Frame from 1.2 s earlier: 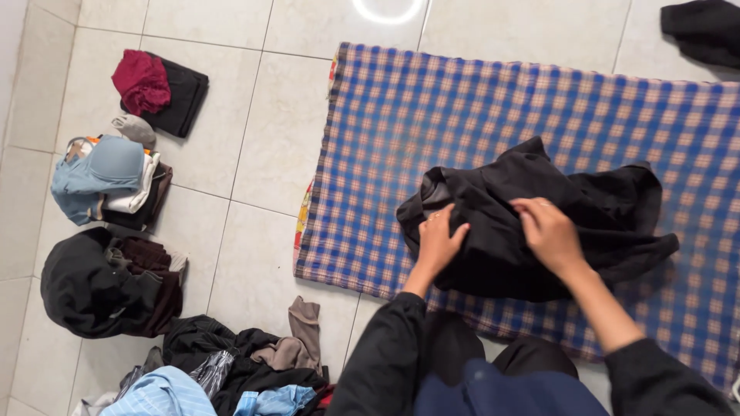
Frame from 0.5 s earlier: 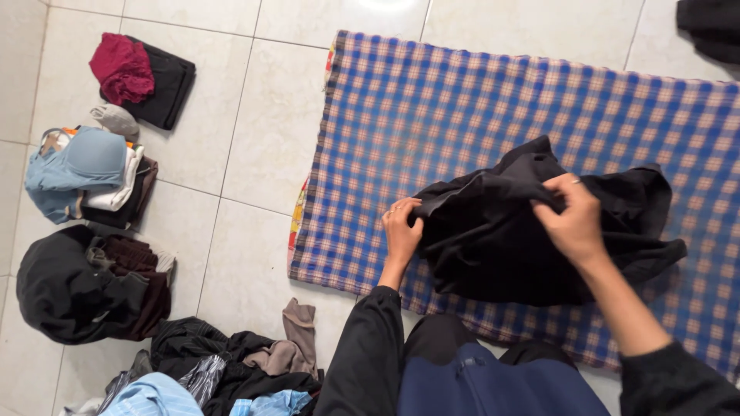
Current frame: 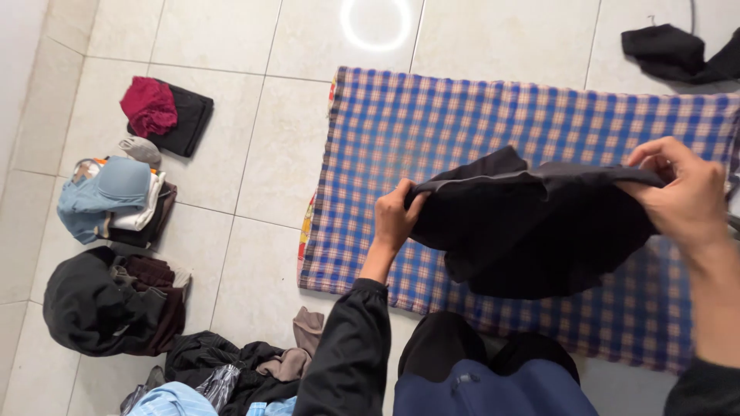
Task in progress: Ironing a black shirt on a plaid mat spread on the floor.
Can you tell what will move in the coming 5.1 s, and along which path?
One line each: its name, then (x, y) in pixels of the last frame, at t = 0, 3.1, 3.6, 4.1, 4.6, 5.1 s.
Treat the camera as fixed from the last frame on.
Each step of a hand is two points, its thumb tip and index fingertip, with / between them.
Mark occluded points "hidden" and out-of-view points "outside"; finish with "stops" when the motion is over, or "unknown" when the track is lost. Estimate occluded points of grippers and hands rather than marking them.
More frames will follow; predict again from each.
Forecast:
black T-shirt with chest pocket: (532, 225) (734, 269) (600, 195) (475, 181) (461, 144) (475, 154)
left hand: (423, 188)/(414, 190) (652, 322)/(643, 312) (502, 293)/(503, 288) (372, 265)/(376, 264) (353, 256)/(347, 257) (368, 233)/(351, 223)
right hand: (617, 176)/(635, 173) outside (571, 239)/(563, 228) (397, 81)/(399, 75) (347, 100)/(344, 95) (364, 120)/(350, 94)

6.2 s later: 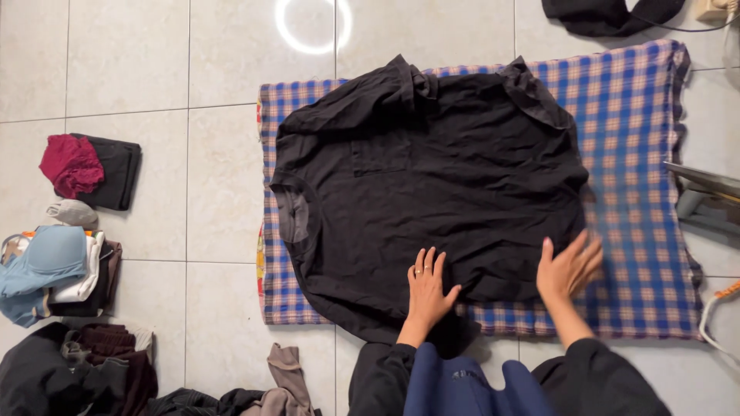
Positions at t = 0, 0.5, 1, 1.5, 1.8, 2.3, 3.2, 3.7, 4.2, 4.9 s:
black T-shirt with chest pocket: (428, 196) (430, 196) (426, 199) (435, 200) (440, 204) (439, 209) (458, 212) (463, 185) stops
left hand: (459, 286)/(442, 251) (447, 289)/(456, 262) (452, 290)/(458, 260) (458, 300)/(476, 276) (461, 309)/(480, 285) (455, 326)/(473, 302) (472, 120)/(465, 97) (464, 105)/(470, 92) (472, 98)/(468, 96) (470, 92)/(469, 92)
right hand: (543, 241)/(582, 230) (543, 269)/(555, 266) (542, 258)/(543, 254) (579, 262)/(586, 252) (605, 279)/(618, 287) (612, 310)/(615, 309) (557, 127)/(564, 120) (543, 100)/(544, 97) (557, 98)/(560, 108) (574, 87)/(573, 93)

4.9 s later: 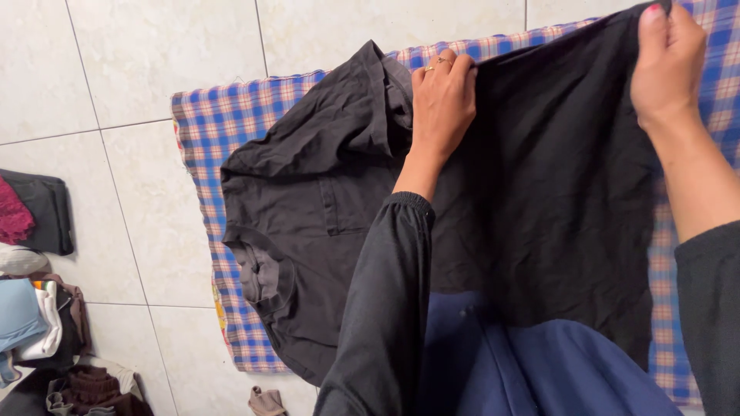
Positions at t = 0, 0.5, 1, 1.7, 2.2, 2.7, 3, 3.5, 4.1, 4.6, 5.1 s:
black T-shirt with chest pocket: (462, 214) (468, 220) (472, 219) (427, 242) (411, 244) (416, 241) (384, 243) (386, 249) (405, 280) (430, 272) (430, 292)
left hand: (472, 68)/(469, 67) (477, 60)/(473, 55) (473, 62)/(458, 47) (345, 128)/(321, 108) (308, 132)/(300, 130) (256, 100)/(250, 97) (241, 170)/(229, 157) (242, 216)/(238, 219) (276, 312)/(267, 315) (269, 321)/(266, 321) (351, 314)/(330, 297)
right hand: (651, 27)/(646, 34) (631, 49)/(638, 17) (669, 71)/(677, 38) (464, 124)/(464, 100) (381, 116)/(389, 114) unknown

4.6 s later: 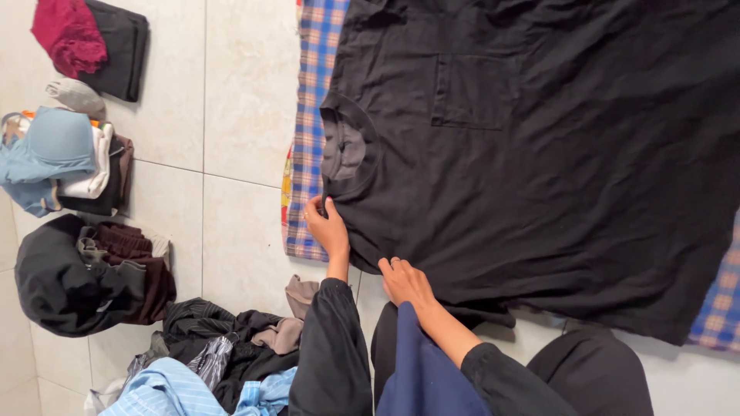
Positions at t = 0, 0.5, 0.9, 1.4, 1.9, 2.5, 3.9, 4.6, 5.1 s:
black T-shirt with chest pocket: (526, 162) (543, 155) (543, 141) (548, 137) (544, 132) (535, 135) (527, 115) stops
left hand: (330, 199)/(324, 201) (422, 202)/(408, 178) (447, 189)/(426, 162) (448, 185)/(427, 156) (444, 184)/(424, 155) (443, 178)/(421, 152) (658, 184)/(669, 142) outside outside
right hand: (390, 277)/(388, 269) (485, 223)/(494, 196) (616, 221)/(654, 192) (633, 221)/(670, 194) (632, 220)/(668, 191) (636, 210)/(673, 180) outside outside outside

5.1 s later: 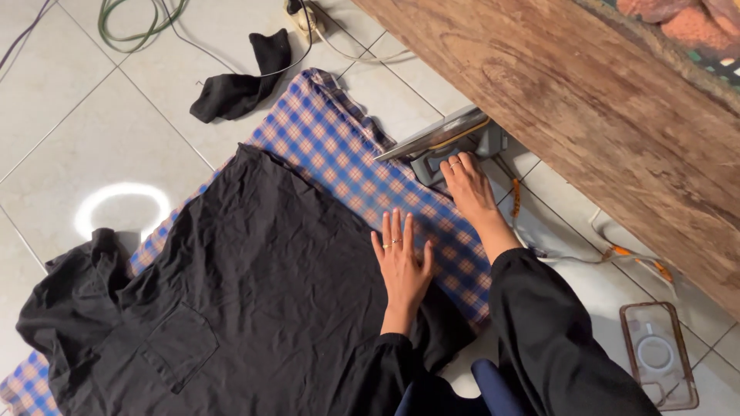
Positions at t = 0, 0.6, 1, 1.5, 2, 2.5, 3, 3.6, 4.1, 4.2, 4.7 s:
grey electric iron: (449, 144) (442, 149) (363, 189) (306, 292) (267, 364) (257, 383) (211, 403) (213, 415) outside outside outside
left hand: (428, 242)/(409, 213) (424, 249)/(399, 222) (375, 288)/(343, 270) (309, 363)/(268, 357) (268, 403)/(230, 407) (237, 415)/outside outside outside outside outside outside
right hand: (454, 175)/(447, 166) (446, 180)/(441, 177) (367, 229)/(366, 217) (322, 304)/(321, 281) (284, 352)/(294, 329) (272, 370)/(287, 348) (231, 390)/(246, 365) (234, 401)/(249, 375) (252, 403)/(266, 377) (255, 404)/(269, 379) (220, 414)/(234, 388)

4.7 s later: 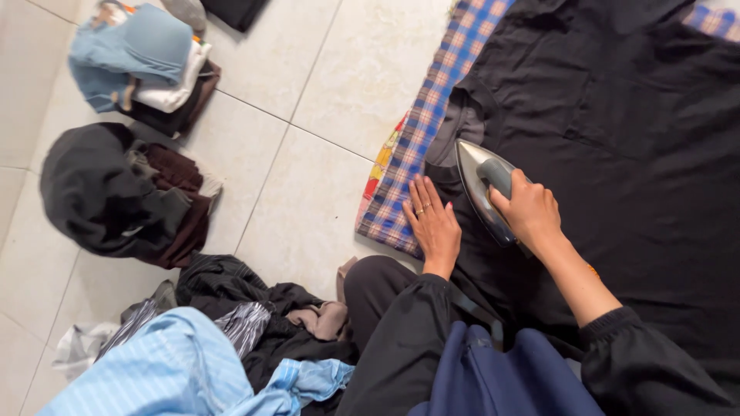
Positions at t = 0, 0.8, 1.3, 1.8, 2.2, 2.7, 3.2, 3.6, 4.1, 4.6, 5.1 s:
black T-shirt with chest pocket: (613, 191) (595, 188) (594, 173) (569, 168) (582, 171) (584, 170) (600, 177) (603, 183) (632, 183) (660, 164) (660, 164)
grey electric iron: (491, 188) (471, 194) (476, 200) (470, 208) (469, 206) (473, 222) (483, 224) (480, 215) (507, 217) (548, 187) (588, 197)
left hand: (451, 204)/(424, 179) (441, 228)/(421, 215) (443, 228)/(432, 232) (451, 232)/(446, 245) (449, 232)/(445, 248) (439, 238)/(439, 247) (430, 237)/(435, 245) (430, 238)/(435, 245) (434, 235)/(427, 234) (482, 192)/(468, 170) (505, 189)/(488, 160)
right hand: (492, 189)/(513, 186) (473, 196)/(491, 190) (475, 202)/(491, 190) (474, 217)/(488, 203) (472, 215)/(487, 202) (478, 230)/(488, 213) (487, 234)/(501, 218) (479, 225)/(495, 209) (502, 226)/(524, 214) (541, 190)/(565, 190) (585, 198)/(610, 205)

